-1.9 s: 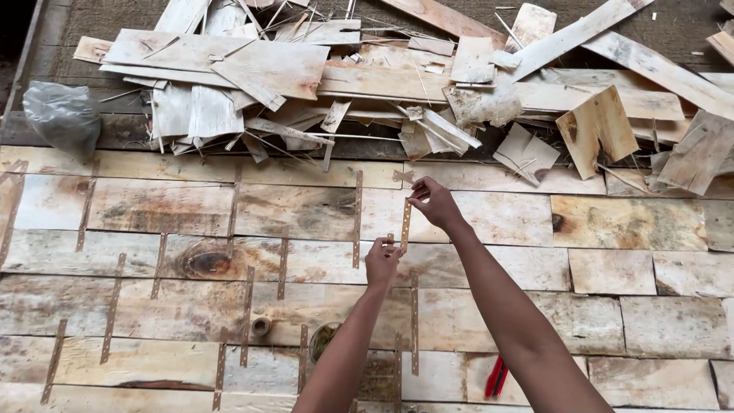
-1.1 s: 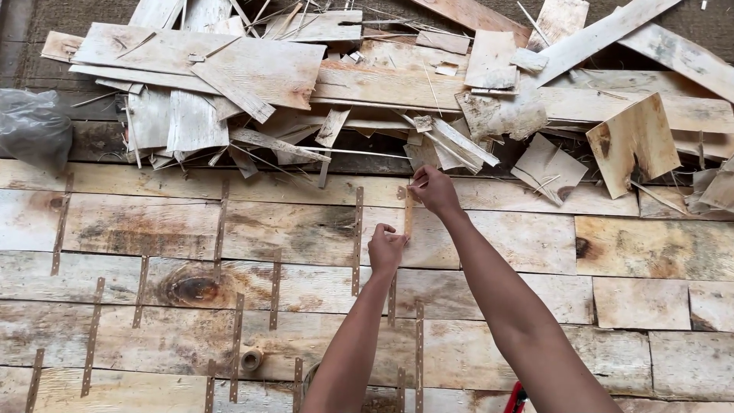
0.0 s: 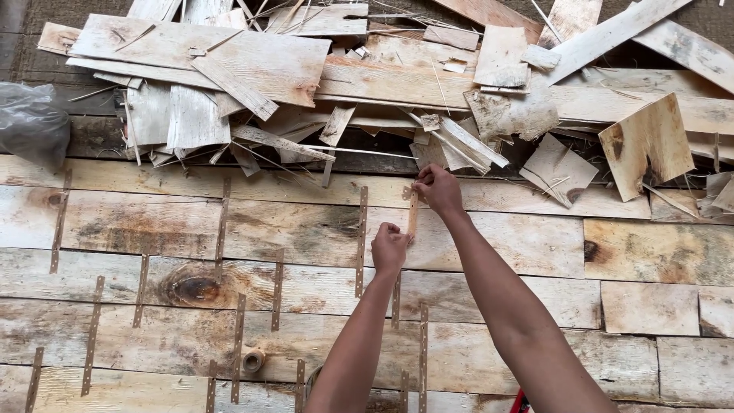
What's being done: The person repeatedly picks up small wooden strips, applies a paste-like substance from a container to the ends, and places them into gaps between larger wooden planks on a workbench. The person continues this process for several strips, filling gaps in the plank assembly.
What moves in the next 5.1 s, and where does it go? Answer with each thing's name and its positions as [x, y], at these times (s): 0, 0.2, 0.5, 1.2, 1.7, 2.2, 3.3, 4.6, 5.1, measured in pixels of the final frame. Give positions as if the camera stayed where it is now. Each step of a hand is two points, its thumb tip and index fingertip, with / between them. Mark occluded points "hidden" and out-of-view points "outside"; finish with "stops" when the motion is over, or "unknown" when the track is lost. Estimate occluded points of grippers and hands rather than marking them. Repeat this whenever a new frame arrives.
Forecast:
left hand: [413, 238]/[402, 234] [413, 237]/[402, 234] [413, 237]/[402, 234] [413, 235]/[402, 234] [413, 236]/[402, 235] [410, 235]/[400, 233] [405, 240]/[399, 232] [410, 256]/[417, 232] [409, 258]/[419, 232]
right hand: [414, 189]/[417, 179] [416, 187]/[419, 178] [414, 187]/[418, 178] [411, 188]/[419, 179] [411, 185]/[428, 182] [410, 197]/[427, 191] [408, 227]/[425, 207] [409, 217]/[412, 196] [409, 207]/[417, 183]

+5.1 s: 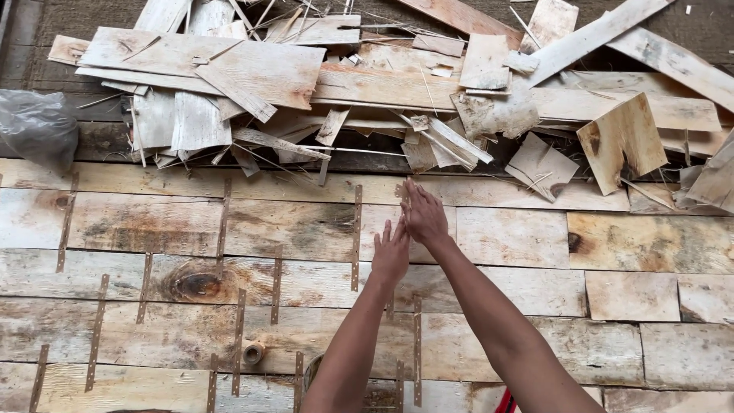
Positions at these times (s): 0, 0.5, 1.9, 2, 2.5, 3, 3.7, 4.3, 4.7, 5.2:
left hand: [401, 251]/[410, 226] [401, 256]/[409, 233] [324, 398]/[339, 406] [323, 404]/[336, 411] outside/[338, 411] outside outside outside [330, 398]/[332, 393] [266, 359]/[261, 344]
right hand: [400, 202]/[407, 179] [402, 220]/[405, 197] [433, 394]/[433, 390] [438, 398]/[442, 393] [491, 399]/[492, 396] outside outside outside outside outside

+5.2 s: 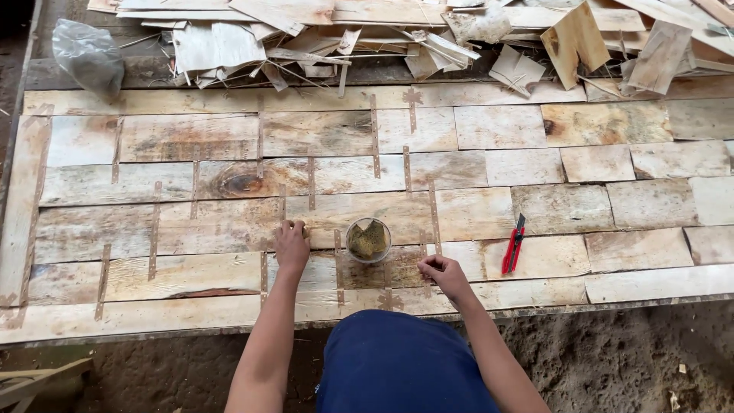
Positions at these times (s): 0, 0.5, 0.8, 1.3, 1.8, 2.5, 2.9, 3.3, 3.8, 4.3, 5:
small brown tape roll: [291, 226] [314, 234] [328, 239] [337, 238] [372, 240] [384, 262] [387, 263] [413, 274] [426, 282] [426, 292] [433, 293]
round clear container with sponge: [368, 240] [368, 240] [368, 240] [368, 236] [404, 228] [411, 248] stops
red utility knife: [514, 245] [514, 245] [514, 245] [515, 240] [539, 236] [571, 217] [580, 214] [576, 222] stops
left hand: [308, 240]/[303, 228] [328, 230]/[326, 233] [346, 236]/[334, 243] [348, 238]/[344, 241] [382, 236]/[381, 238] [389, 260]/[393, 266] [401, 262]/[388, 260] [417, 282]/[411, 268] [436, 294]/[428, 268] [437, 289]/[437, 292] [438, 282]/[438, 302]
right hand: [418, 265]/[419, 266] [423, 271]/[424, 271] [478, 250]/[483, 251] [505, 245]/[523, 244] [531, 239]/[543, 240] [569, 220]/[583, 219] [544, 213]/[539, 222] [452, 264]/[450, 253] [436, 288]/[435, 262] [437, 287]/[442, 272] [456, 278]/[460, 265]

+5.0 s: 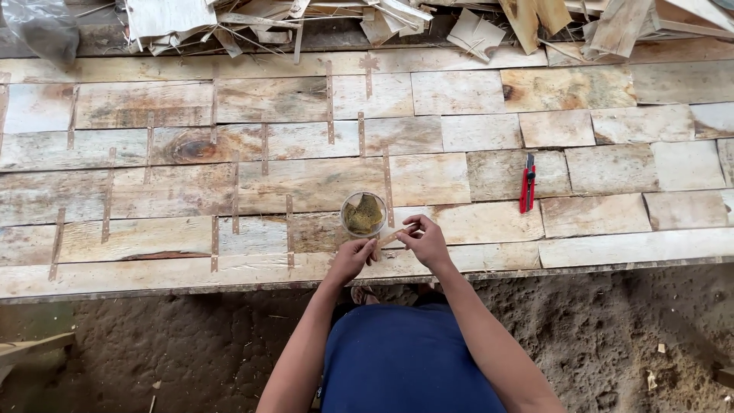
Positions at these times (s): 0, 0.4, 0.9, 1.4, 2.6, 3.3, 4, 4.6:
perforated brown tape strip: [389, 239] [400, 229] [412, 222] [416, 219] [397, 226] [402, 226] [404, 218] [406, 213]
small brown tape roll: [372, 249] [373, 242] [383, 237] [386, 232] hidden hidden hidden hidden
left hand: [379, 240]/[378, 259] [376, 236]/[378, 249] [388, 232]/[388, 247] [391, 226]/[392, 240] [395, 231]/[396, 235] [390, 231]/[393, 235] [392, 223]/[393, 229] [388, 214]/[393, 218]
right hand: [397, 236]/[403, 224] [415, 223]/[421, 213] [429, 214]/[436, 206] [439, 208]/[449, 203] [398, 228]/[398, 215] [392, 231]/[390, 220] [393, 224]/[394, 207] [396, 216]/[404, 208]

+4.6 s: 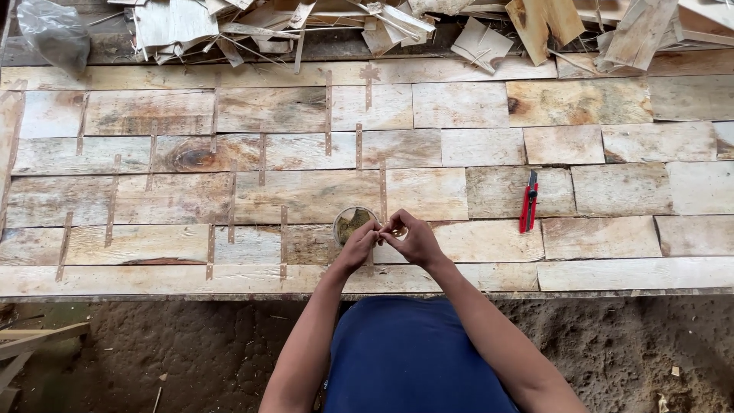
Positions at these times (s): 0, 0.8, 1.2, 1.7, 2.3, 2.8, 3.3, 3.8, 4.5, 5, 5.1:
perforated brown tape strip: [393, 233] [369, 241] [378, 238] [383, 239] [367, 222] [346, 226] stops
small brown tape roll: hidden [335, 250] [326, 252] [326, 247] [302, 246] [297, 249] stops
left hand: [376, 233]/[381, 237] [334, 237]/[342, 240] [324, 237]/[335, 242] [322, 239]/[330, 235] [311, 255]/[307, 239] [305, 252]/[293, 237] [350, 266]/[357, 238] [350, 264]/[353, 232] stops
right hand: [382, 237]/[390, 229] [376, 240]/[392, 231] [386, 237]/[399, 225] [392, 234]/[401, 227] [374, 217]/[378, 215] [347, 227]/[357, 223] [359, 237]/[367, 233] [356, 240]/[358, 245] stops

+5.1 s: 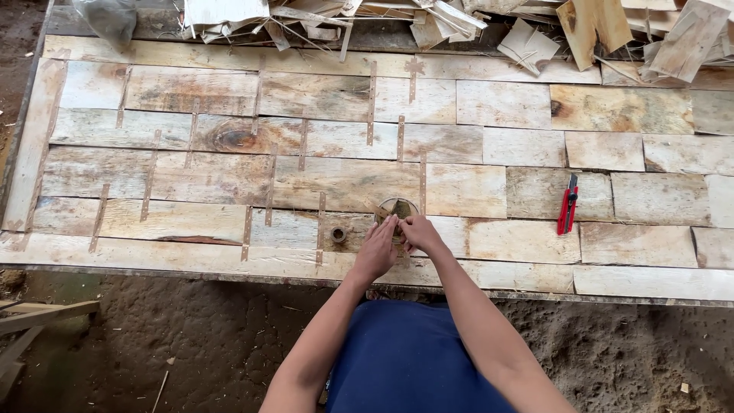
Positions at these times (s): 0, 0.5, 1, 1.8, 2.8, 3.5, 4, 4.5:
perforated brown tape strip: [385, 213] [386, 213] [386, 214] [391, 218] [393, 219] [417, 226] [461, 223] [453, 228]
left hand: [391, 249]/[396, 219] [395, 253]/[403, 218] [399, 255]/[405, 214] [398, 249]/[401, 211] [397, 253]/[405, 220] [397, 252]/[404, 217] [393, 254]/[399, 220] [433, 226]/[440, 213]
right hand: [400, 223]/[398, 234] [402, 220]/[398, 237] [400, 218]/[396, 238] [407, 225]/[405, 233] [420, 233]/[418, 242] [436, 230]/[436, 240] [458, 221]/[456, 229] [469, 226]/[466, 240]

